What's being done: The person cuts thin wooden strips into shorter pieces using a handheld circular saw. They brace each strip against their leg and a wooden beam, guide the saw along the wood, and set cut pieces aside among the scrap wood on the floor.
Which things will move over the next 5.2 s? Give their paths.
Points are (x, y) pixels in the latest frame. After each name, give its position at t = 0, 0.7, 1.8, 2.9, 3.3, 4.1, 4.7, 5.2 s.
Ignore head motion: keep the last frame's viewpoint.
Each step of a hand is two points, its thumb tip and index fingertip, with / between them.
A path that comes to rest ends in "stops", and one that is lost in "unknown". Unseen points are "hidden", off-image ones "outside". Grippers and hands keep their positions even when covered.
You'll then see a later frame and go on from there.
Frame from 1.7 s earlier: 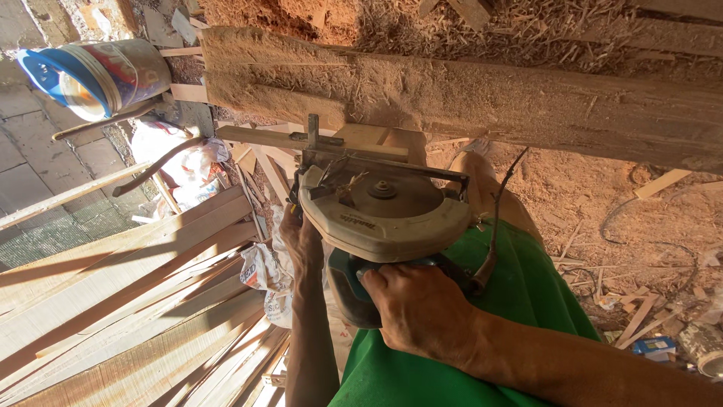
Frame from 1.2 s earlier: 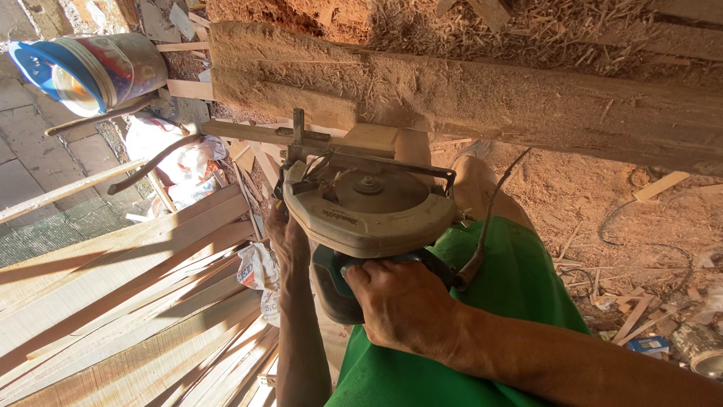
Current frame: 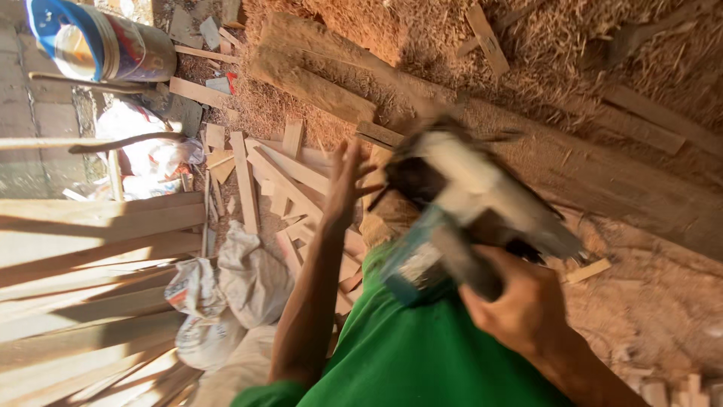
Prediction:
Makita circular saw with wooden guide fence: (469, 209) (610, 287) (598, 281) (444, 203) (444, 202) (404, 202) (391, 197) (385, 194)
wooden board with slotted end: (378, 136) (407, 203) (390, 148) (376, 137) stops
left hand: (353, 144)/(345, 140) (433, 270)/(395, 230) (385, 146)/(397, 142) (375, 179)/(374, 190) (367, 179)/(369, 187) (331, 184)/(338, 186) (319, 178)/(324, 181) (314, 174)/(319, 180)
right hand: (462, 283)/(474, 249) (602, 328)/(617, 314) (581, 315)/(596, 305) (451, 276)/(446, 231) (444, 269)/(436, 232) (414, 267)/(406, 242) (398, 264)/(390, 235) (388, 262)/(380, 232)

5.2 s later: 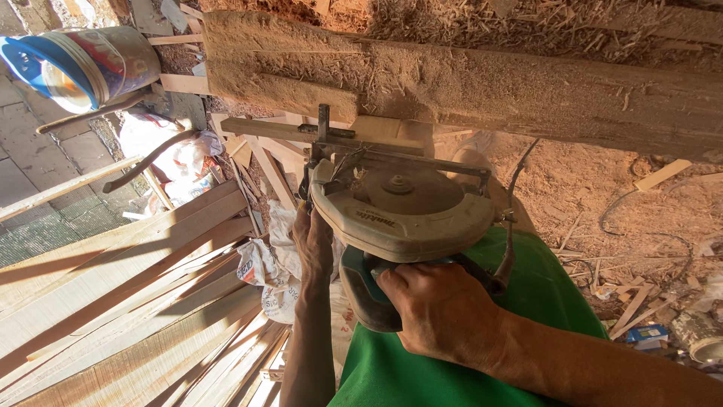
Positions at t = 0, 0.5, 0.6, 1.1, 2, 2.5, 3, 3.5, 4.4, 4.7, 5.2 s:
Makita circular saw with wooden guide fence: (393, 218) (387, 218) (385, 218) (380, 217) (367, 214) (343, 207) (263, 205) (488, 253) (636, 175) (633, 169) (626, 188)
wooden board with slotted end: (378, 129) (378, 129) (378, 129) (378, 129) (378, 129) (378, 129) (378, 129) (378, 129) (334, 197) (310, 224) (265, 196)
left hand: (316, 204)/(325, 202) (310, 204)/(321, 202) (309, 204)/(320, 201) (306, 204)/(316, 201) (295, 201)/(306, 198) (277, 196)/(290, 190) (229, 214)/(221, 201) (336, 193)/(383, 176) (350, 227)/(318, 200) (338, 256)/(281, 233) (260, 214)/(235, 194)
right hand: (405, 317)/(390, 288) (398, 315)/(380, 284) (396, 315)/(378, 282) (390, 313)/(373, 283) (375, 309)/(360, 281) (344, 300)/(338, 278) (271, 301)/(271, 275) (488, 331)/(487, 292) (628, 212)/(646, 212) (623, 204)/(642, 208) (596, 224)/(618, 214)

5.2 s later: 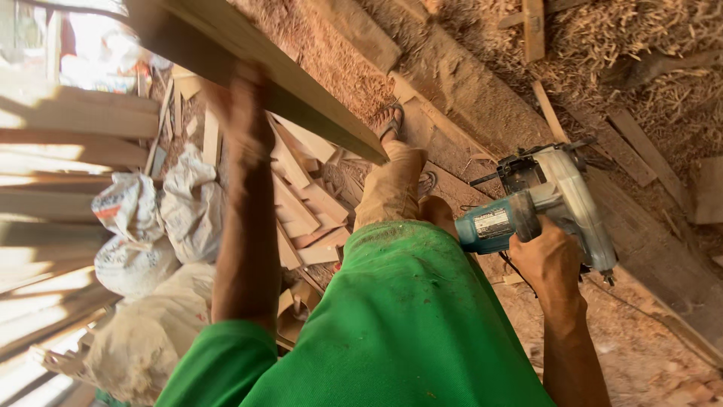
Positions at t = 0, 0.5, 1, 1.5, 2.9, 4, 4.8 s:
Makita circular saw with wooden guide fence: (542, 209) (535, 212) (536, 214) (532, 217) (418, 166) (381, 157) (370, 150)
wooden board with slotted end: (265, 74) (372, 100) (384, 92) (386, 92) stops
left hand: (271, 70)/(243, 46) (394, 117)/(351, 75) (419, 106)/(376, 64) (417, 103)/(372, 56) (347, 123)/(345, 126) (316, 111)/(314, 120) (304, 103)/(306, 105)
right hand: (514, 231)/(529, 229) (497, 244)/(512, 234) (491, 244)/(507, 234) (497, 240)/(511, 227) (401, 234)/(407, 193) (367, 230)/(367, 189) (354, 219)/(353, 183)

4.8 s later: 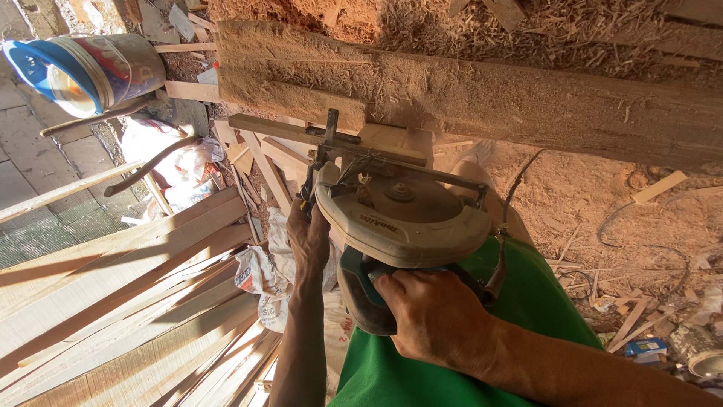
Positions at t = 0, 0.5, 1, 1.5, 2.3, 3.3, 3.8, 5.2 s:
Makita circular saw with wooden guide fence: (393, 223) (387, 221) (384, 223) (377, 220) (323, 197) (508, 241) (647, 235) (620, 246)
wooden board with slotted end: (386, 138) (386, 138) (386, 138) (386, 138) (386, 138) (386, 138) (420, 169) (406, 152)
left hand: (318, 200)/(322, 195) (315, 198)/(319, 202) (311, 199)/(315, 199) (305, 198)/(310, 195) (262, 181)/(266, 169) (381, 184)/(383, 165) (452, 211)/(417, 183) (410, 161)/(410, 145)
right hand: (400, 321)/(383, 288) (393, 321)/(375, 286) (389, 320)/(373, 287) (384, 316)/(365, 284) (316, 272)/(314, 259) (504, 312)/(511, 278) (629, 271)/(650, 252) (596, 287)/(613, 266)

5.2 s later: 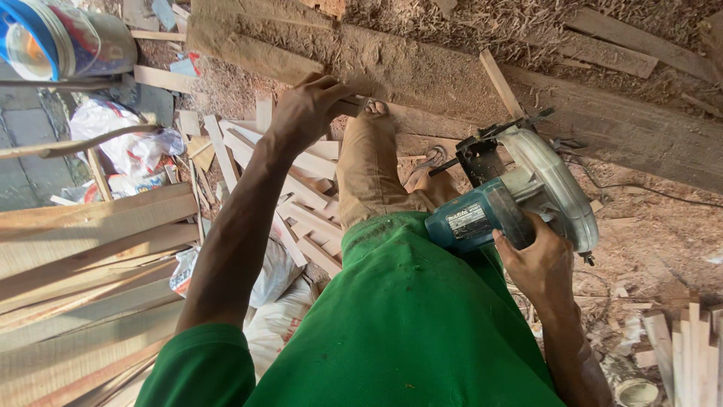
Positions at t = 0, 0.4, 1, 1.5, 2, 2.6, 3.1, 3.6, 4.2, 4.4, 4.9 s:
Makita circular saw with wooden guide fence: (517, 194) (518, 183) (404, 159) (392, 159) (375, 167) (352, 178) (334, 179) (344, 175) (449, 147) (451, 160) (441, 153)
wooden board with slotted end: (345, 105) (336, 102) (327, 81) stops
left hand: (347, 109)/(347, 93) (328, 111)/(330, 94) (330, 152)/(324, 143) (318, 147)/(320, 150) (299, 153)/(302, 155) (277, 160)/(280, 158) (271, 161)/(274, 157) (272, 161)/(276, 156) (389, 124)/(379, 115) (397, 132)/(381, 116) (382, 128)/(360, 116)
right hand: (498, 232)/(513, 215) (497, 224)/(510, 208) (402, 229)/(397, 189) (387, 234)/(384, 192) (378, 247)/(364, 211) (351, 241)/(341, 222) (340, 240)/(329, 217) (348, 235)/(337, 211) (450, 204)/(455, 186) (443, 238)/(449, 203) (455, 244)/(460, 202)

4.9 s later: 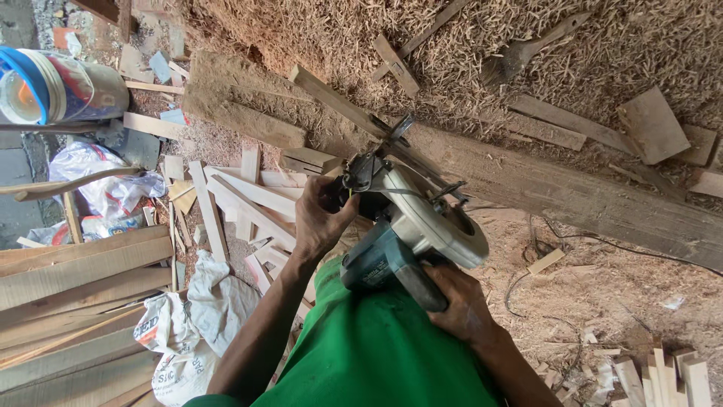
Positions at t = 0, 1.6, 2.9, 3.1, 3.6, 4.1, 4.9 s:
Makita circular saw with wooden guide fence: (407, 220) (427, 155) (419, 172) (416, 175) (428, 160) (442, 173) (365, 210)
short wide wooden block: (653, 124) (640, 119) (565, 111) (576, 107) (577, 72) (577, 72) hidden
left hand: (354, 199)/(335, 188) (399, 151)/(385, 128) (392, 169)/(381, 152) (388, 176)/(378, 155) (406, 157)/(389, 143) (398, 161)/(383, 154) (303, 200)/(305, 204)
right hand: (422, 303)/(425, 263) (620, 114)/(659, 95) (558, 127)/(656, 119) (545, 130)/(604, 116) (480, 207)/(483, 192) (466, 238)/(470, 220) (366, 268)/(357, 239)

